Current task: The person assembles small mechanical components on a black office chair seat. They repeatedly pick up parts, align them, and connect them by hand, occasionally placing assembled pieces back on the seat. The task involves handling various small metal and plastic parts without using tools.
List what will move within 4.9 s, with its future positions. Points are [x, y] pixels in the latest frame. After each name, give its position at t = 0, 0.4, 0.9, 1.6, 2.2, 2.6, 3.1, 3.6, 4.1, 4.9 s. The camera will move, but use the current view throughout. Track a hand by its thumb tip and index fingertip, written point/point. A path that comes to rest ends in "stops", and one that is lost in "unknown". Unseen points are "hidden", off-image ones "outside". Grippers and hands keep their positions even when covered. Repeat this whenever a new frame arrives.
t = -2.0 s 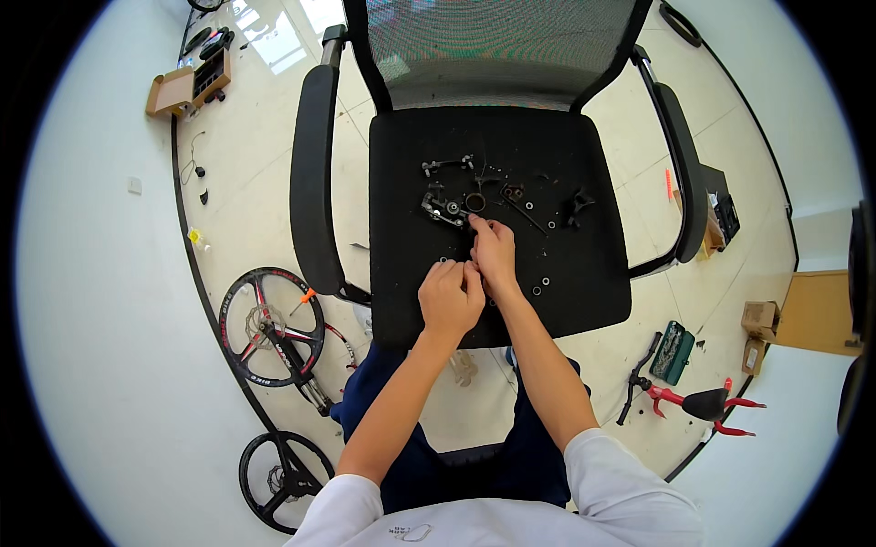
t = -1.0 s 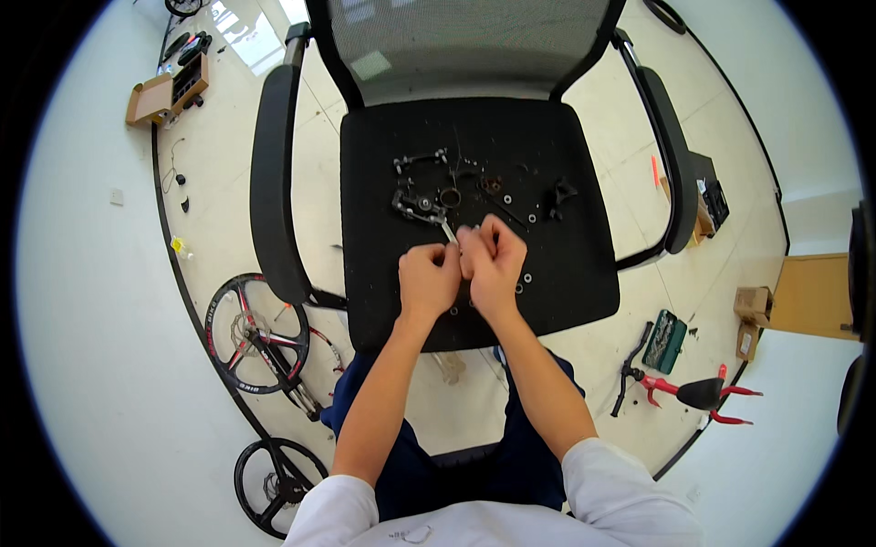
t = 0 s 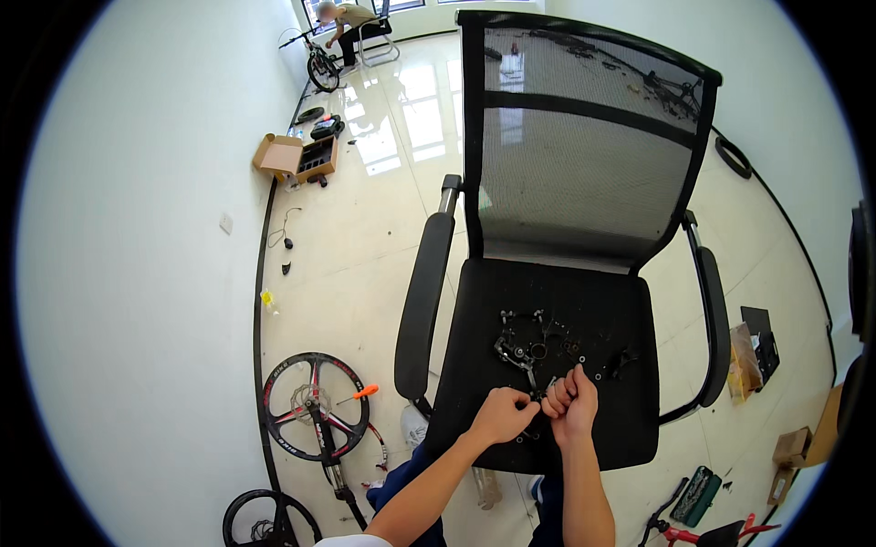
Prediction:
black brake caliper half: hidden [524, 405] [527, 400] [527, 391] [525, 411] [521, 407] [522, 412] [508, 424] [507, 408] [494, 404]
long black hex key: hidden [530, 422] [555, 415] [552, 408] [580, 386] [574, 394] [577, 385] [536, 411] [533, 400] [526, 400]
left hand: [533, 402]/[524, 407] [532, 401]/[527, 406] [545, 391]/[535, 407] [544, 376]/[536, 391] [540, 394]/[535, 405] [540, 393]/[532, 403] [538, 402]/[528, 415] [530, 395]/[526, 417] [514, 384]/[519, 398] [505, 372]/[503, 394]
right hand: [581, 362]/[574, 393] [578, 355]/[572, 386] [586, 365]/[587, 390] [593, 366]/[586, 385] [567, 365]/[574, 395] [552, 376]/[560, 409] [571, 376]/[569, 395] [521, 425]/[553, 391] [516, 406]/[544, 403] [526, 401]/[546, 404]

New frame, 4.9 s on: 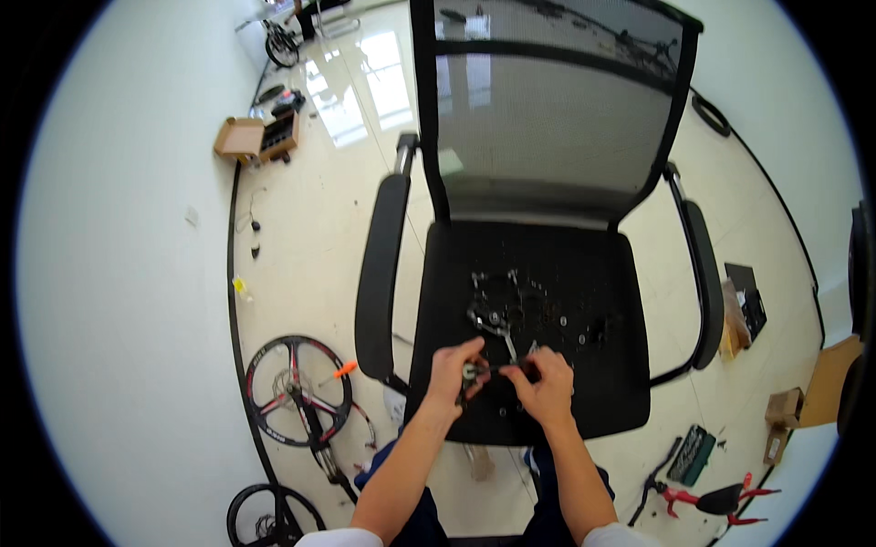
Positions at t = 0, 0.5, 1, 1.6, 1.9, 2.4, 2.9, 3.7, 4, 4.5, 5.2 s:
black brake caliper half: [469, 373] [476, 365] [474, 376] [467, 384] [468, 379] [469, 376] [434, 402] [435, 410] [476, 369] [475, 372] [472, 379]
long black hex key: [504, 366] [507, 357] [506, 375] [492, 388] [488, 382] hidden hidden hidden [512, 354] [491, 371] [488, 380]
left hand: [478, 338]/[479, 361] [484, 330]/[476, 349] [490, 337]/[478, 361] [489, 349]/[476, 369] [488, 344]/[473, 364] [479, 346]/[473, 365] [446, 371]/[446, 388] [454, 374]/[440, 397] [479, 331]/[477, 354] [484, 334]/[479, 358] [492, 339]/[479, 363]
right hand: [503, 368]/[525, 369] [505, 361]/[525, 349] [494, 378]/[518, 376] [480, 391]/[496, 388] [479, 386]/[493, 380] [469, 382]/[473, 376] [443, 409]/[448, 405] [485, 369]/[489, 368] [501, 356]/[501, 360] [488, 375]/[486, 374] [485, 384]/[495, 381]

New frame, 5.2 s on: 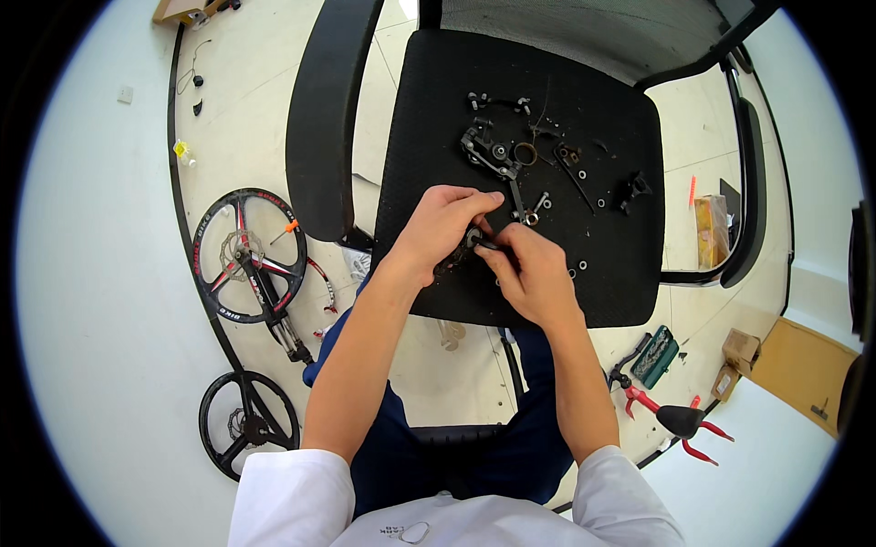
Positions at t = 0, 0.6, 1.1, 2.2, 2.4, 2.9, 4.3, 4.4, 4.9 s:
black brake caliper half: [468, 242] [470, 241] [463, 244] [445, 227] [441, 224] [446, 220] [518, 251] [519, 250] [530, 247]
long black hex key: [489, 245] [491, 242] [492, 249] [507, 232] [507, 225] [505, 216] hidden hidden [546, 268]
left hand: [499, 189]/[479, 220] [491, 193]/[485, 224] [485, 185]/[467, 217] [459, 168]/[438, 203] [454, 164]/[434, 201] [462, 161]/[440, 199] [525, 209]/[530, 239] [523, 211]/[532, 237] [536, 213]/[528, 240]
right hand: [485, 250]/[498, 247] [486, 244]/[495, 247] [481, 259]/[497, 254] [575, 231]/[563, 217] [589, 220]/[573, 200] [578, 205]/[565, 193] [592, 200]/[579, 226] [584, 197]/[576, 223] [591, 190]/[590, 222]

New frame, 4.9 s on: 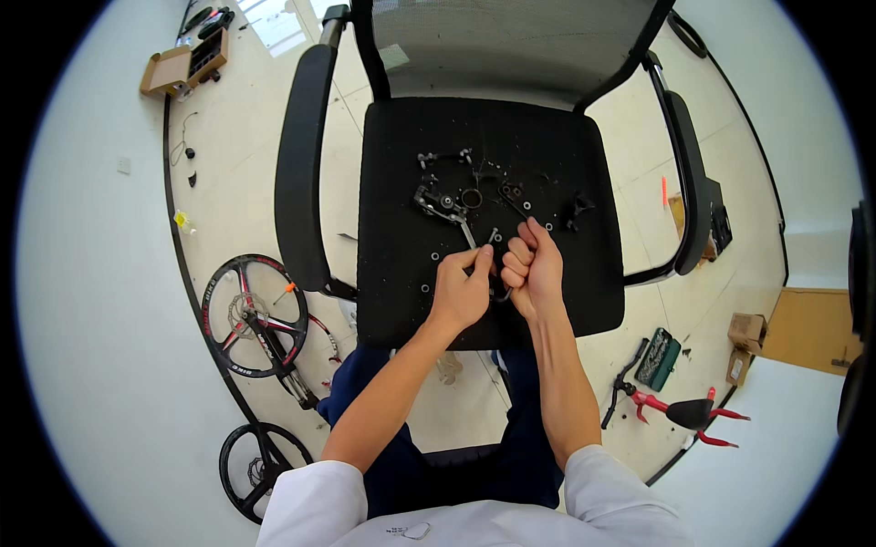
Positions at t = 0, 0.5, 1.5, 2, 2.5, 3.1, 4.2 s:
black brake caliper half: [489, 279] [463, 272] [410, 255] [430, 256] hidden hidden hidden
long black hex key: [504, 294] [488, 288] [506, 238] [523, 236] [518, 237] [493, 244] [541, 233]
left hand: [488, 248]/[487, 273] [476, 259]/[472, 260] [428, 240]/[416, 252] [439, 251]/[426, 247] [492, 270]/[488, 245] [477, 259]/[479, 248] [516, 210]/[516, 206]
right hand: [533, 218]/[536, 247] [518, 219]/[521, 244] [499, 246]/[500, 232] [506, 243]/[516, 238] [509, 247]/[512, 238] [495, 251]/[491, 238] [537, 237]/[540, 236]

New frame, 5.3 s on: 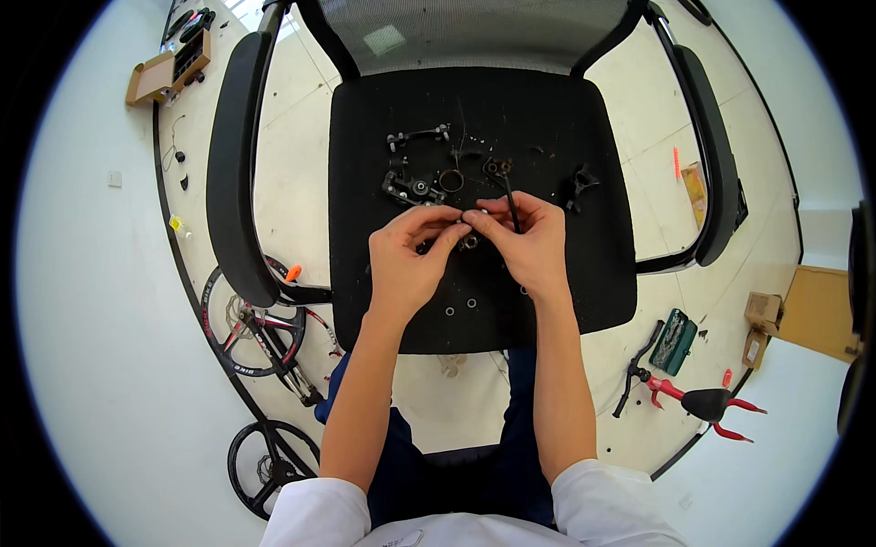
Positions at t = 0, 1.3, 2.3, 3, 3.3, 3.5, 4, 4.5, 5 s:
long black hex key: [512, 205] [503, 215] [523, 211] [541, 208] [550, 206] [546, 205] [541, 206] [532, 212] [531, 213]
silver bolt: [474, 213] [458, 231] [497, 230] [508, 221] [512, 218] [507, 217] [501, 212] [492, 223] [489, 222]
small silver washer: [461, 216] hidden hidden hidden hidden hidden [496, 213] [497, 221] [497, 228]
left hand: [460, 228]/[457, 212] [467, 234]/[461, 207] [491, 243]/[488, 225] [502, 229]/[498, 223] [501, 225]/[505, 213] [498, 225]/[500, 212] [493, 222]/[494, 210] [497, 229]/[501, 211] [493, 226]/[495, 206]
right hand: [471, 213]/[477, 207] [470, 231]/[473, 226] [507, 226]/[513, 219] [514, 219]/[518, 220] [516, 216]/[515, 215] [514, 219]/[515, 214] [506, 218]/[507, 208] [506, 218]/[508, 227] [505, 217]/[505, 222]

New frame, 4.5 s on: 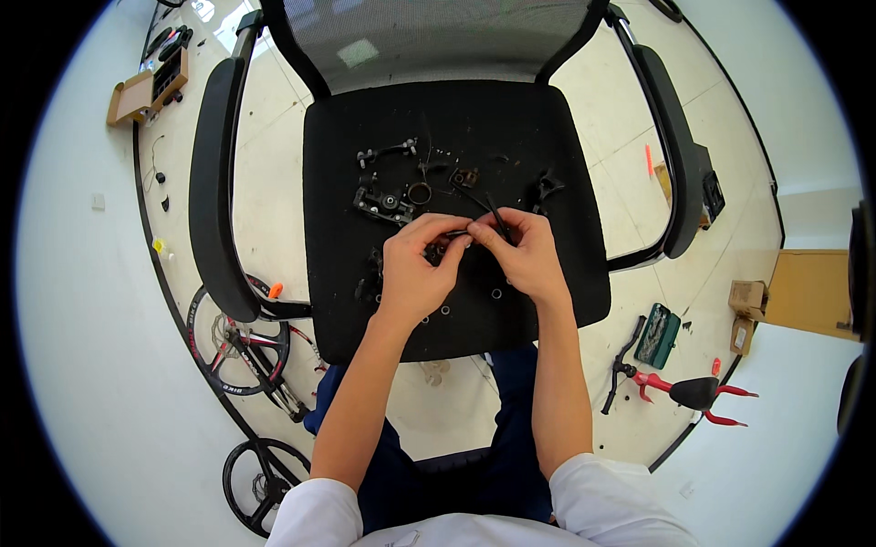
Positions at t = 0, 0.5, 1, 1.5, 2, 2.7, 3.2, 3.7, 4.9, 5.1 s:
long black hex key: [498, 219] [497, 220] [547, 202] [563, 214] [547, 224] [521, 224] [527, 226] [523, 214] [499, 226] [510, 215]
silver bolt: [460, 232] [457, 231] [507, 216] [523, 228] [501, 237] [491, 234] [496, 227] [484, 231] [456, 241] [466, 232]
small silver washer: [510, 281] [510, 281] [510, 281] [499, 260] [486, 238] [488, 234] [466, 243] stops
thin metal ring washer: [445, 310] [445, 310] [445, 310] [445, 310] [445, 310] [445, 310] [445, 310] [451, 274] [457, 240] [447, 235]
left hand: [464, 238]/[467, 220] [460, 235]/[461, 215] [455, 258]/[457, 242] [513, 275]/[512, 265] [488, 250]/[485, 228] [484, 239]/[476, 215] [459, 267]/[459, 253] [451, 283]/[452, 268] [455, 249]/[452, 225] [450, 244]/[445, 222]
right hand: [473, 227]/[476, 235] [471, 226]/[473, 231] [521, 214]/[519, 214] [537, 226]/[535, 222] [514, 240]/[513, 231] [498, 228]/[499, 238] [508, 225]/[512, 221] [498, 226]/[496, 222] [473, 239]/[470, 235] [485, 232]/[481, 226]

